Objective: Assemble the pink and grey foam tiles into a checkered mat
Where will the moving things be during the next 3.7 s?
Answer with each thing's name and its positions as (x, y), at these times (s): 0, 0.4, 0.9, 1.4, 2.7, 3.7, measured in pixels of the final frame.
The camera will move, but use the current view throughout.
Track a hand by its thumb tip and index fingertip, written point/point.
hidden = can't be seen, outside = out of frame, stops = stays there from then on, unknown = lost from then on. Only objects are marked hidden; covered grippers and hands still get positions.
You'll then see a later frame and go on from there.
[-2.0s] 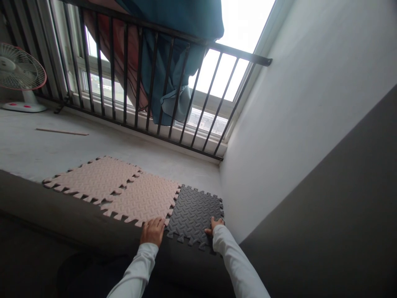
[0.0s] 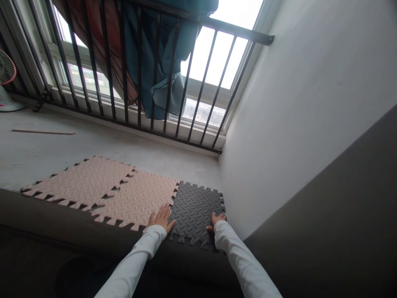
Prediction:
left hand: (173, 219)/(170, 208) (174, 213)/(172, 202) (172, 201)/(173, 193) (172, 202)/(174, 193) (181, 194)/(181, 188) (94, 206)/(88, 207)

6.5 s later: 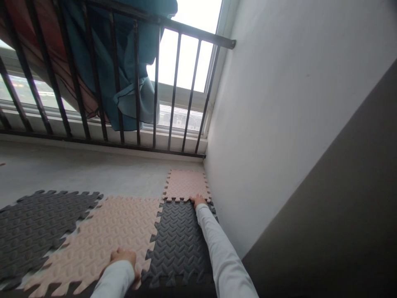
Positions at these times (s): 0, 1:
right hand: (194, 201)/(191, 197) (199, 204)/(207, 199)

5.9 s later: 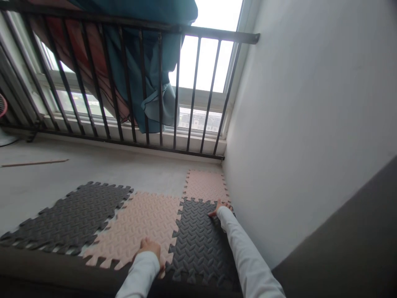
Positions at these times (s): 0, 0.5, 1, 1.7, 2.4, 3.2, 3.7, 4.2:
grey foam tile: (73, 215) (73, 215) (77, 214) (165, 178) stops
right hand: (210, 213)/(220, 200) (213, 219)/(216, 207) unknown

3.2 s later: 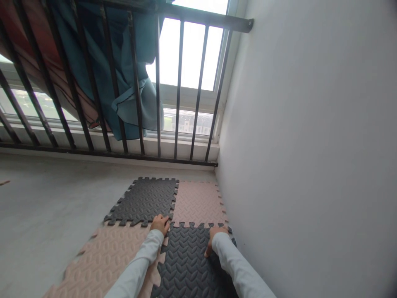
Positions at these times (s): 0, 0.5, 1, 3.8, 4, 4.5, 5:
left hand: (166, 222)/(169, 218) (168, 223)/(169, 220) (168, 222)/(171, 216) (133, 260)/(120, 236) stops

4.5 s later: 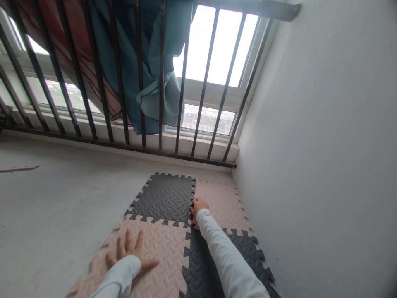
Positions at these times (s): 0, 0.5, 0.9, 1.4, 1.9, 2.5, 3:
right hand: (191, 208)/(192, 205) (190, 210)/(191, 207) (187, 206)/(191, 196) (185, 196)/(191, 189) (185, 197)/(192, 191) (184, 187)/(191, 185) (185, 184)/(193, 180)

